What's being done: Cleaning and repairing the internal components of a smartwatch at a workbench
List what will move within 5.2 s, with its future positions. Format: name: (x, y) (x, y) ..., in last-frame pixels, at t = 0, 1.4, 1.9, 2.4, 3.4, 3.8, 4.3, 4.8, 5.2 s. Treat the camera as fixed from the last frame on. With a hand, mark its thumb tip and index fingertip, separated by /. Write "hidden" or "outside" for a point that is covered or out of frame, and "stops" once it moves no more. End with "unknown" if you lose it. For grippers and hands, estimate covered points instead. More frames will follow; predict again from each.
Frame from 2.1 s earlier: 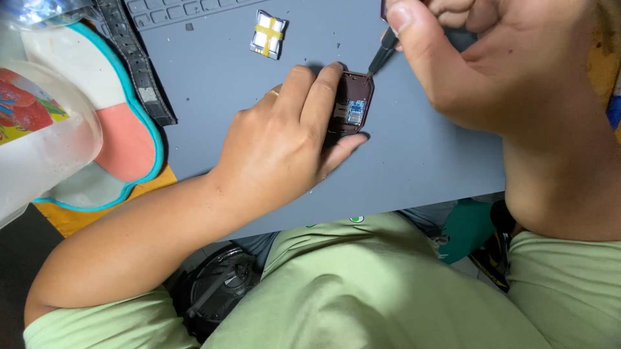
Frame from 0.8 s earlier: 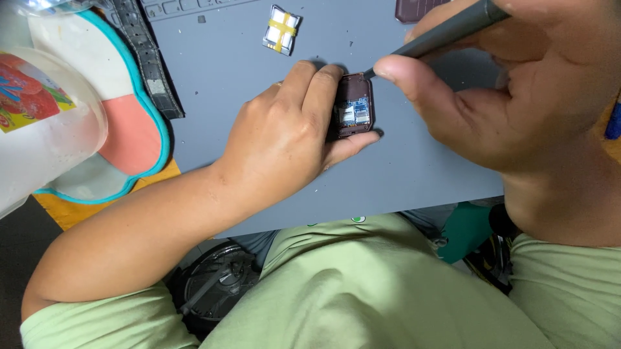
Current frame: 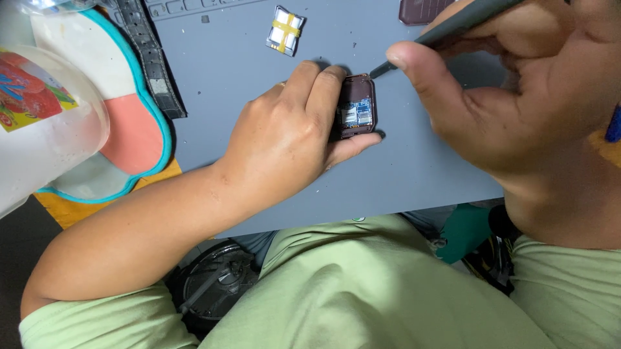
dark purple open smartwatch body: (355, 105) (357, 105) (358, 105) (359, 104) (345, 93) (346, 96) stops
dark gray precision screwdriver: (454, 25) (440, 59) (420, 16) (430, 26) (452, 48) (450, 42) (437, 63) (444, 75) (409, 109)
left hand: (380, 137)/(337, 77) (381, 139)/(339, 79) (382, 139)/(340, 79) (382, 139)/(341, 79) (358, 119)/(295, 105) (368, 126)/(303, 83) (374, 126)/(307, 89) stops
right hand: (397, 43)/(440, 34) (396, 87)/(472, 30) (413, 20)/(420, 22) unknown

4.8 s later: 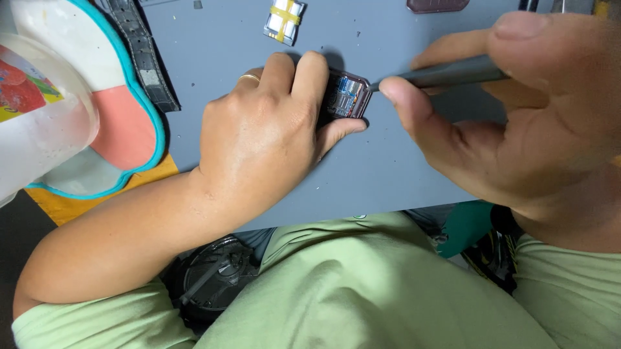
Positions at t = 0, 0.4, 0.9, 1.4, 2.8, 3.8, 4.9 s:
dark gray precision screwdriver: (448, 73) (409, 112) (395, 106) (395, 94) (465, 21) (456, 25) (454, 7)
right hand: (404, 86)/(494, 40) (386, 149)/(440, 129) (383, 147)/(420, 118) (372, 129)/(407, 86) (441, 27)/(429, 19) (438, 46)/outside (421, 18)/(431, 13)

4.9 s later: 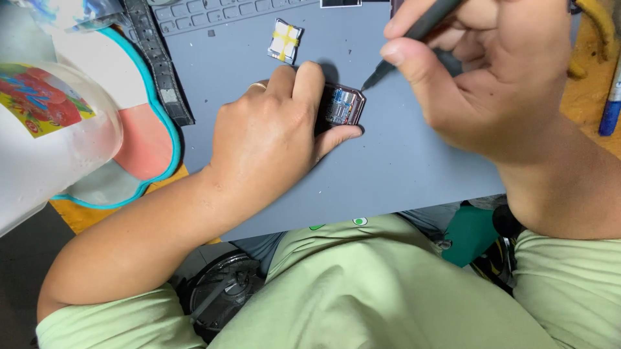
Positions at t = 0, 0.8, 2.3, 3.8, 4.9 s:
dark gray precision screwdriver: (425, 23) (411, 72) (396, 116) (368, 118) (360, 115)
left hand: (362, 135)/(298, 94) (336, 124)/(304, 107) (344, 127)/(302, 103) stops
right hand: (400, 34)/(407, 29) (384, 89)/(427, 31) (381, 115)/(390, 84) (358, 132)/(387, 123) (388, 125)/(382, 110)

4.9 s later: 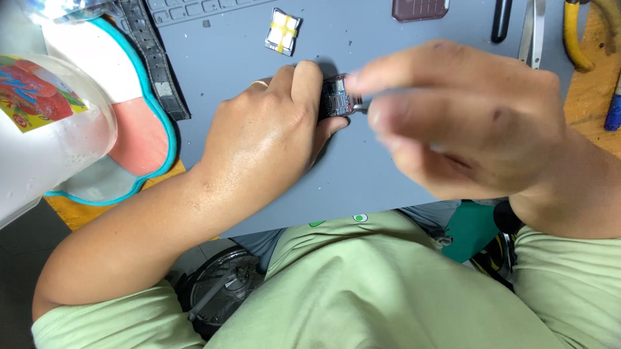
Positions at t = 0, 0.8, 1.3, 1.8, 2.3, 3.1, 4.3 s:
dark gray precision screwdriver: (363, 107) (368, 110) (366, 109) (408, 101) (415, 92) (437, 26) (438, 113)
left hand: (344, 122)/(301, 92) (345, 122)/(302, 90) (343, 123)/(301, 91) (342, 124)/(300, 91) (342, 122)/(301, 90) (338, 123)/(306, 90) (338, 125)/(314, 90)
right hand: (392, 117)/(386, 101) (381, 143)/(379, 113) (388, 128)/(388, 102) (395, 117)/(390, 70) (405, 115)/(416, 43) (424, 26)/(434, 17) (442, 118)/(452, 106)

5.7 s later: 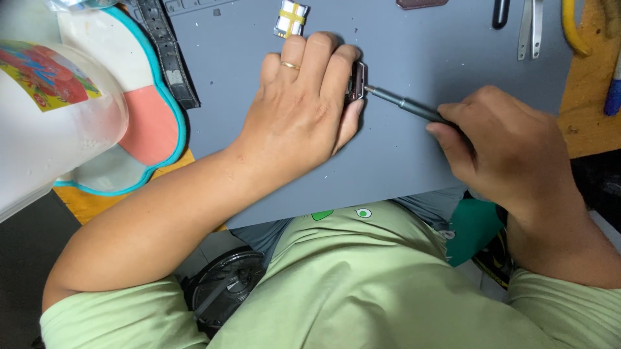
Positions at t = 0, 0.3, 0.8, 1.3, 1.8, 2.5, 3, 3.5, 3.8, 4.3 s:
dark gray precision screwdriver: (437, 117) (477, 110) (469, 35) (474, 32) (455, 2) outside (450, 13) (462, 26) (501, 7) (463, 9)
right hand: (435, 126)/(445, 113) (478, 119)/(495, 102) (483, 40)/(474, 17) (479, 29)/(472, 16) (447, 9)/outside (428, 28)/outside (433, 40)/outside (448, 45)/outside (488, 9)/outside (445, 32)/outside

